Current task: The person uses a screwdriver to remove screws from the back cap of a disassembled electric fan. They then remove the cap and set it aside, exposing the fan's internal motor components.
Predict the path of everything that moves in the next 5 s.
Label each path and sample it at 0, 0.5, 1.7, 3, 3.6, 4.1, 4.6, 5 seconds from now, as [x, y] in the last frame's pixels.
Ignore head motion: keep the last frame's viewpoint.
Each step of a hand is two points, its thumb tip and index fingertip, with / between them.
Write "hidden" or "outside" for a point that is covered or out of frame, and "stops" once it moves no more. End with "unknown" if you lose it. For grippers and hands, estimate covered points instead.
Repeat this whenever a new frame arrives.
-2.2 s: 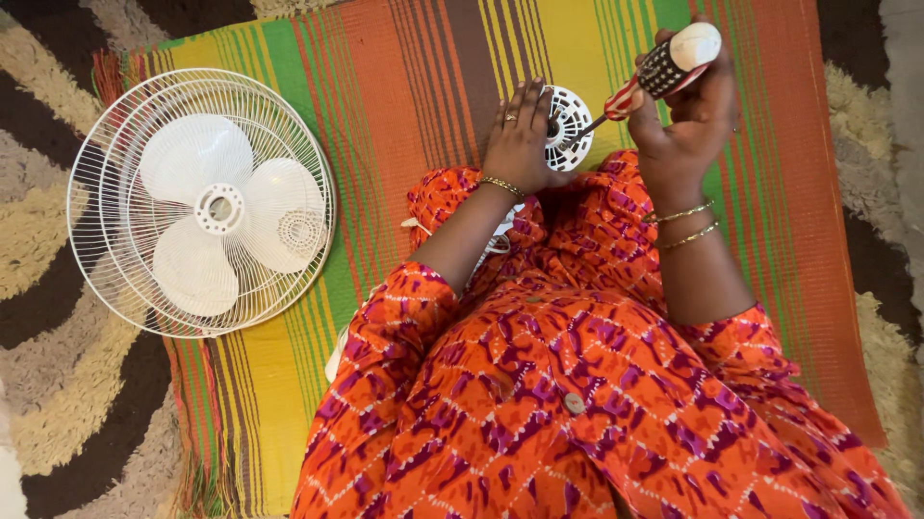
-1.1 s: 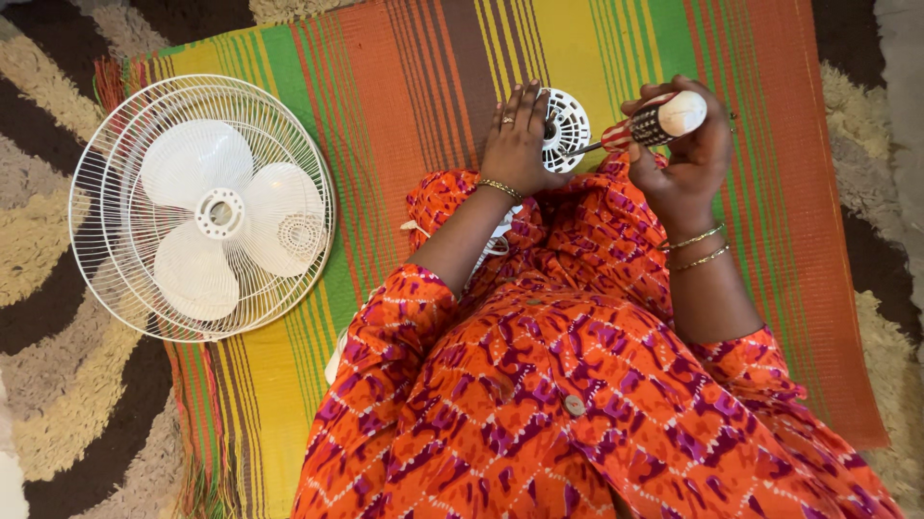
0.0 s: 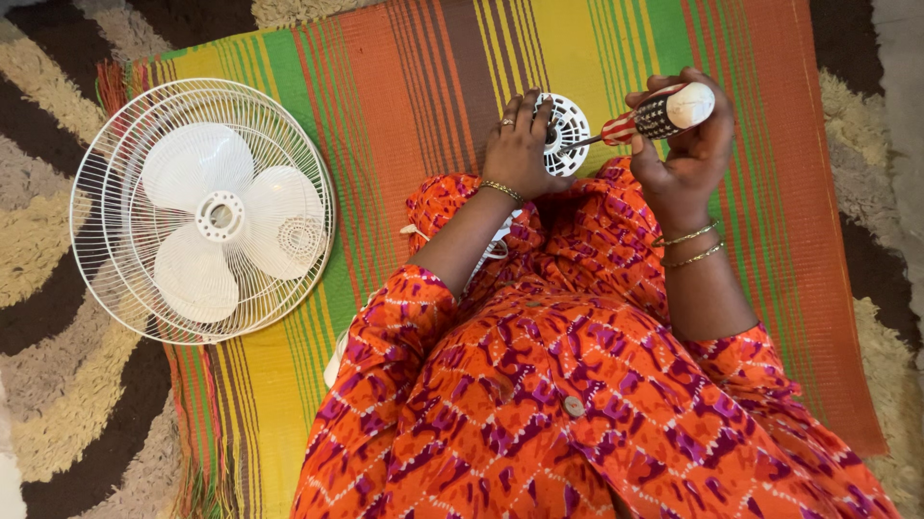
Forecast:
screwdriver with stars-and-stripes handle: [638, 124] [634, 126] [644, 122] [650, 126] stops
right hand: [633, 132]/[686, 81] [631, 134]/[682, 83] [640, 127]/[698, 81] [650, 129]/[710, 84] [651, 130]/[710, 82] [655, 131]/[716, 83] [649, 134]/[709, 84] [649, 133]/[707, 84]

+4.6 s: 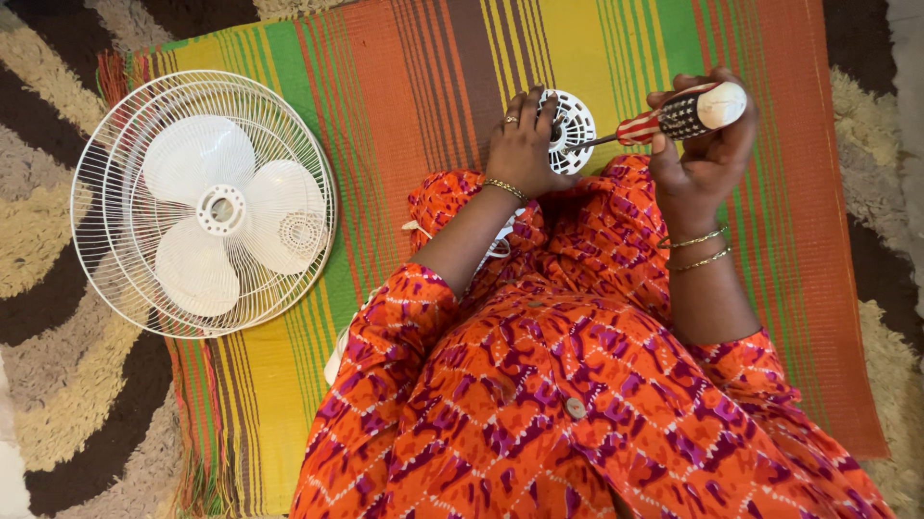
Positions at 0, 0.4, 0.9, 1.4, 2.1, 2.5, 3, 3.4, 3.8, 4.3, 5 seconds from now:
screwdriver with stars-and-stripes handle: [657, 124] [658, 125] [650, 125] [649, 123] [647, 129] [644, 120] [642, 120] [637, 121] [626, 117] [621, 104] [635, 118]
left hand: [578, 183]/[548, 95] [576, 185]/[549, 96] [578, 186]/[549, 97] [576, 185]/[548, 97] [577, 184]/[549, 96] [576, 186]/[549, 97] [576, 187]/[548, 96] [576, 186]/[550, 96] [575, 186]/[550, 96] [576, 188]/[551, 99] [562, 194]/[503, 115]
right hand: [655, 132]/[716, 82] [655, 130]/[715, 82] [652, 131]/[707, 82] [649, 131]/[705, 78] [650, 133]/[706, 83] [645, 125]/[702, 70] [642, 125]/[698, 74] [635, 127]/[691, 74] [598, 113]/[698, 55] [608, 96]/[660, 45] [635, 123]/[667, 65]

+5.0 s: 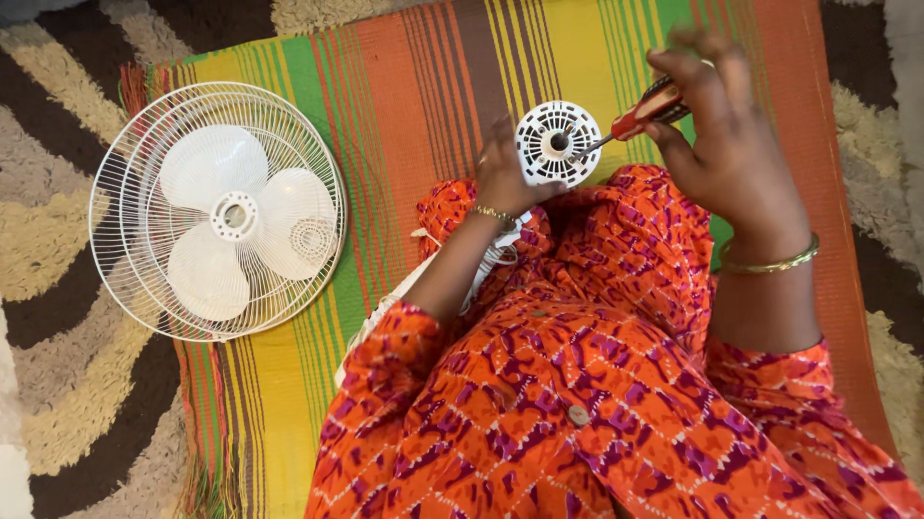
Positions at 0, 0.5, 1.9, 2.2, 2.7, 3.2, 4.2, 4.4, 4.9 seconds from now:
screwdriver with stars-and-stripes handle: [640, 118] [624, 114] [629, 119] [605, 131] [601, 134] [594, 143] [617, 124] [620, 111] [593, 126]
white fan motor housing with stand and cord: [557, 146] [561, 148] [562, 148] [569, 155] [574, 123] stops
left hand: [567, 195]/[509, 117] [539, 217]/[506, 179] [578, 191]/[558, 135] [603, 161]/[597, 118] [605, 170]/[601, 84] [609, 181]/[615, 88] [623, 159]/[644, 118] [632, 153]/[638, 119] [602, 154]/[608, 127]
right hand: [639, 124]/[671, 65] [613, 129]/[640, 65] [597, 141]/[643, 68] [593, 159]/[601, 91] [576, 210]/[594, 127] [582, 169]/[596, 118] [661, 36]/[649, 62] [599, 78]/[611, 78] [579, 80]/[568, 114]

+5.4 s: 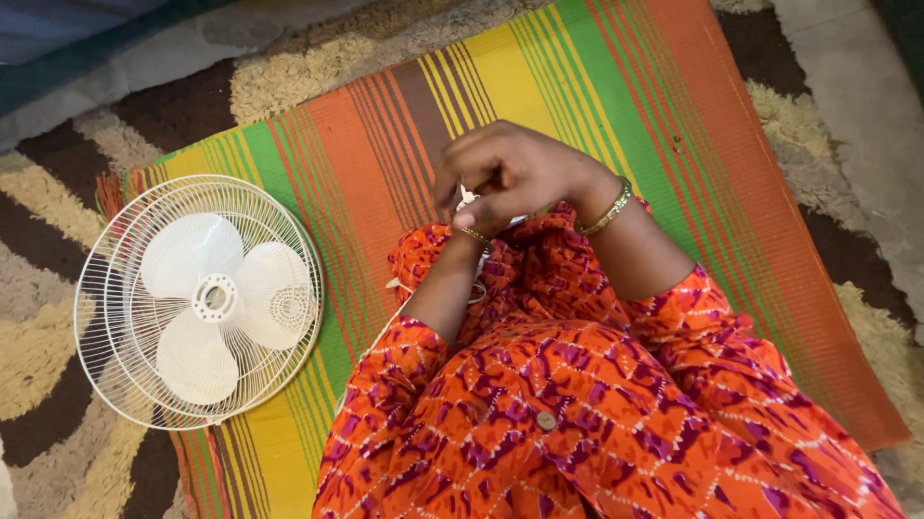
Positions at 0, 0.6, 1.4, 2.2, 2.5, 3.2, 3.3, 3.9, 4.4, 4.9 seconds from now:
screwdriver with stars-and-stripes handle: [533, 160] [547, 141] [539, 139] [531, 134] [527, 142] [542, 138] [546, 137] [545, 136] [549, 139] [542, 143]
left hand: [518, 173]/[525, 146] [531, 177]/[535, 169] [531, 179]/[538, 169] [535, 177]/[543, 167] stops
right hand: [467, 223]/[454, 206] [524, 118]/[536, 108] [529, 149]/[524, 101] [505, 147]/[542, 96] [524, 151]/[525, 77] [540, 147]/[548, 100] [524, 132]/[564, 87] [524, 135]/[561, 88] [526, 144]/[550, 98] [522, 161]/[536, 108]

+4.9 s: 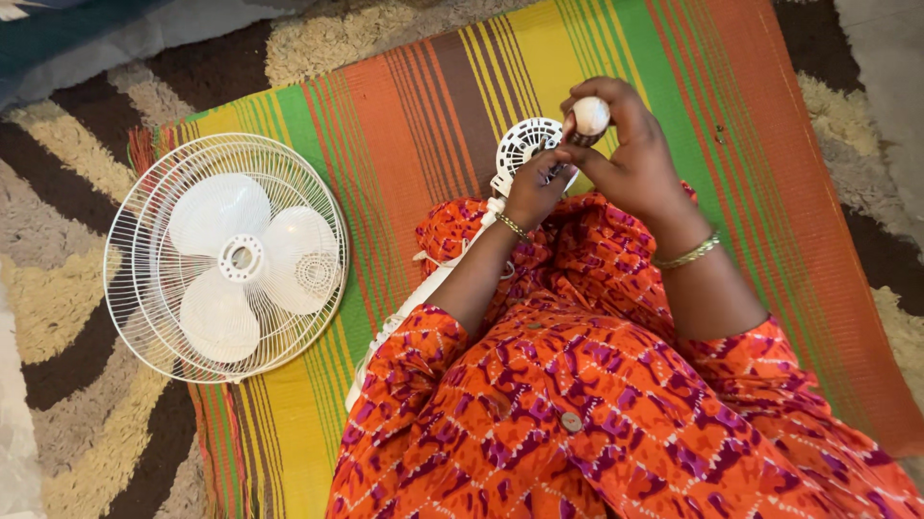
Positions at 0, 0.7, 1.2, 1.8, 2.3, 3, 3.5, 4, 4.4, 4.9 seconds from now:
screwdriver with stars-and-stripes handle: [577, 133] [574, 132] [583, 144] [584, 116] [581, 87] [560, 79] [565, 59] [577, 69] [585, 76] outside
white fan motor housing with stand and cord: [531, 156] [536, 168] [532, 167] [539, 165] [533, 158] [515, 137] [500, 117] [510, 101] [519, 113] [505, 140]
left hand: [574, 169]/[574, 158] [529, 237]/[488, 175] [525, 233]/[489, 173] [529, 228]/[493, 169] [529, 211]/[479, 166] [515, 179]/[482, 139] [525, 177]/[501, 129] [531, 189]/[506, 130] [537, 202]/[513, 148] [518, 208]/[509, 163]
right hand: [557, 151]/[578, 95] [553, 141]/[580, 98] [581, 162]/[578, 105] [563, 124]/[606, 65] [565, 52]/[608, 27] [543, 118]/[566, 61] [585, 87]/[561, 61] outside [600, 87]/[596, 45] [712, 3]/outside

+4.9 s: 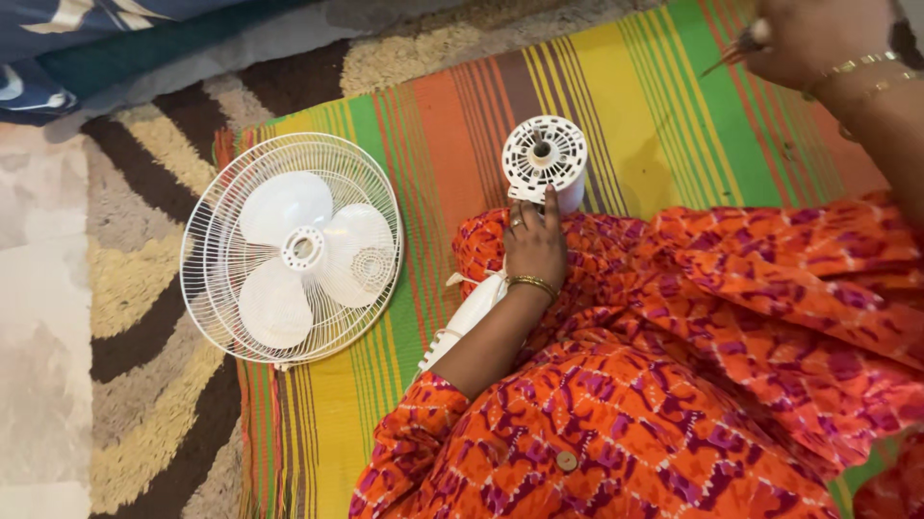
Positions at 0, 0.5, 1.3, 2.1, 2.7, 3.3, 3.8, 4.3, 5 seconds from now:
screwdriver with stars-and-stripes handle: [739, 50] [816, 37] [746, 83] stops
white fan motor housing with stand and cord: [544, 160] [544, 178] [557, 198] [596, 168] [658, 129] [669, 139] [670, 148] [681, 151] [680, 124]
left hand: [552, 230]/[547, 186] [541, 245]/[540, 203] [552, 255]/[563, 209] [565, 222]/[557, 162] [606, 139]/[626, 97] [612, 198]/[603, 139] [611, 334]/[583, 296] [541, 282]/[537, 268] [312, 277]/[303, 263]
right hand: [752, 52]/[774, 36] [805, 78]/[807, 70] [592, 218]/[587, 135] [620, 133]/[607, 113] [690, 100]/[703, 71] [664, 113]/[695, 74] [665, 128]/[704, 87] [691, 124]/[729, 86] [690, 100]/[722, 63]

